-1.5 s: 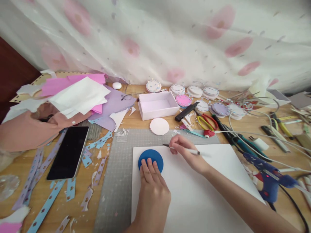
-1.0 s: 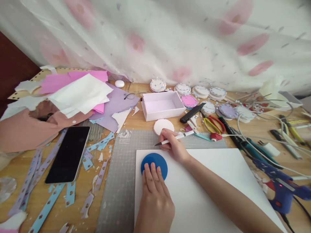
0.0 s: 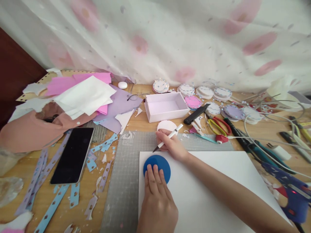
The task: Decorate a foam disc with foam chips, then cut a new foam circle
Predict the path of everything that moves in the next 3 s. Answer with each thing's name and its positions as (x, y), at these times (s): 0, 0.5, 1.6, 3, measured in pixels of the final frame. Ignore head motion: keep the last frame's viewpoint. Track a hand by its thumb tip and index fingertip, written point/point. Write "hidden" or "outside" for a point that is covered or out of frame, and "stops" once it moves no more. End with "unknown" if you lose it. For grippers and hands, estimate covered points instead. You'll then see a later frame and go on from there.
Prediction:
blue round disc: (157, 168) (156, 168) (156, 168) (167, 190)
white marker pen: (169, 137) (156, 137) (144, 141) (196, 215)
left hand: (165, 188)/(161, 172) (163, 188)/(160, 172) (161, 186)/(159, 171) (167, 178)/(162, 177)
right hand: (155, 131)/(162, 142) (142, 134)/(152, 141) (138, 149)/(145, 150) (174, 189)/(186, 205)

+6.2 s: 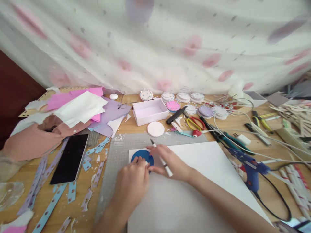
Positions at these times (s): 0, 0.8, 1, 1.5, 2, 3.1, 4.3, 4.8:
blue round disc: (142, 159) (137, 138) stops
white marker pen: (162, 160) (173, 141) (190, 177) (190, 197) (179, 198) (116, 147) stops
white marker cap: hidden (122, 187) (144, 193) (165, 205) (157, 202) hidden hidden hidden
black utility knife: (176, 115) (176, 115) (176, 115) (176, 115) (176, 115) hidden (176, 202) (163, 181)
left hand: (143, 166)/(144, 163) (127, 187)/(127, 190) (148, 190)/(142, 203) (173, 210)/(168, 211) (164, 211)/(165, 207) (139, 173)/(135, 150) (179, 207)/(183, 189) (167, 183)/(174, 173)
right hand: (151, 166)/(151, 156) (165, 138)/(158, 135) (190, 167)/(191, 177) (185, 191)/(188, 203) (181, 199)/(176, 205) unknown

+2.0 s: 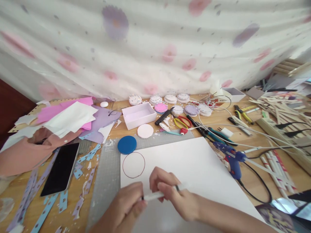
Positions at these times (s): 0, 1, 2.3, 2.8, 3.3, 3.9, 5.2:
white marker pen: (163, 193) (108, 153) stops
black utility knife: (164, 116) hidden (158, 196) (147, 178) (178, 162) (162, 157) hidden
left hand: (144, 204)/(150, 202) (130, 176)/(125, 153) (156, 198)/(163, 183) (147, 179)/(156, 169) (153, 184)/(153, 161) (149, 183)/(139, 155) (150, 183)/(139, 155)

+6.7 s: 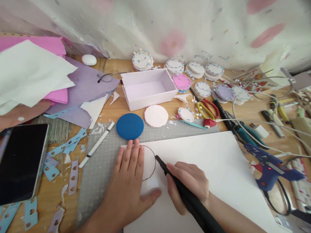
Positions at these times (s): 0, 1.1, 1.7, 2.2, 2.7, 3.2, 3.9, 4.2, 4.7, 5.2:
black utility knife: (190, 199) (227, 171) (192, 143) (188, 145) (187, 145) (183, 141) (196, 158) (196, 160) (194, 159) (194, 157)
right hand: (172, 176)/(165, 170) (193, 162)/(189, 153) (176, 155)/(168, 153) (169, 162)/(164, 160) (158, 174)/(162, 160) (157, 168)/(161, 157) (162, 175)/(170, 165) (158, 180)/(167, 167) (156, 179)/(164, 167) (156, 176)/(164, 165)

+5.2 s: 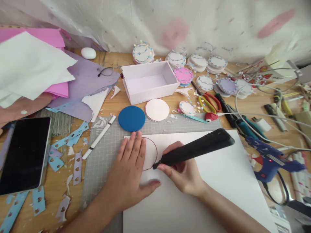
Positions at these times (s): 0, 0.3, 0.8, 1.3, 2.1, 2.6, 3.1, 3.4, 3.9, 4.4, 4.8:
black utility knife: (194, 148) (198, 145) (201, 175) (202, 173) (203, 166) (224, 159) (204, 166) (204, 174) (207, 178) (221, 168) (218, 167)
large white foam sheet: (192, 183) (192, 183) (192, 183) (192, 183) (192, 183) (192, 183) (192, 183) (197, 181) (193, 174) (193, 174) (200, 188)
left hand: (158, 179)/(147, 140) (157, 181)/(147, 140) (151, 186)/(147, 141) (150, 186)/(147, 141) (150, 186)/(146, 141) (158, 183)/(152, 136) (159, 182)/(149, 135) (159, 181)/(148, 134) (157, 175)/(147, 134) (157, 183)/(148, 134) (154, 183)/(148, 135)
right hand: (158, 166)/(165, 157) (164, 155)/(173, 150) (156, 178)/(167, 170) (156, 176)/(168, 169) (157, 168)/(170, 164) (179, 158)/(188, 159) (157, 163)/(167, 165) (156, 167)/(165, 167) (158, 169)/(165, 169) (167, 157)/(177, 163) (175, 159)/(169, 153)

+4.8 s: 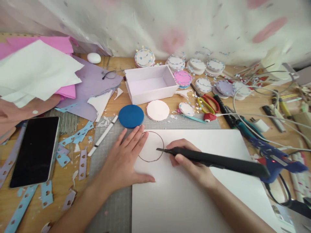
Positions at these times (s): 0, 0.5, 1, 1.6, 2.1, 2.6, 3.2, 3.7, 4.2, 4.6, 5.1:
black utility knife: (214, 161) (195, 179) (188, 182) (187, 188) (192, 187) (217, 164) (189, 190) (183, 205) (202, 170) (184, 181) (171, 204)
large white foam sheet: (198, 181) (193, 189) (191, 186) stops
left hand: (155, 179)/(149, 133) (148, 180)/(146, 132) (149, 180)/(145, 133) (148, 180)/(144, 133) (148, 180)/(144, 133) (149, 185)/(145, 135) (147, 183)/(143, 133) (146, 180)/(143, 133) (147, 184)/(144, 132) (140, 185)/(141, 132) (141, 177)/(140, 133)
right hand: (174, 155)/(168, 149) (157, 167)/(154, 161) (152, 169)/(149, 168) (151, 170)/(148, 172) (155, 169)/(153, 175) (170, 155)/(170, 154) (151, 171)/(149, 170) (150, 177)/(153, 183) (159, 160)/(161, 158) (146, 165)/(148, 162) (144, 173)/(146, 176)

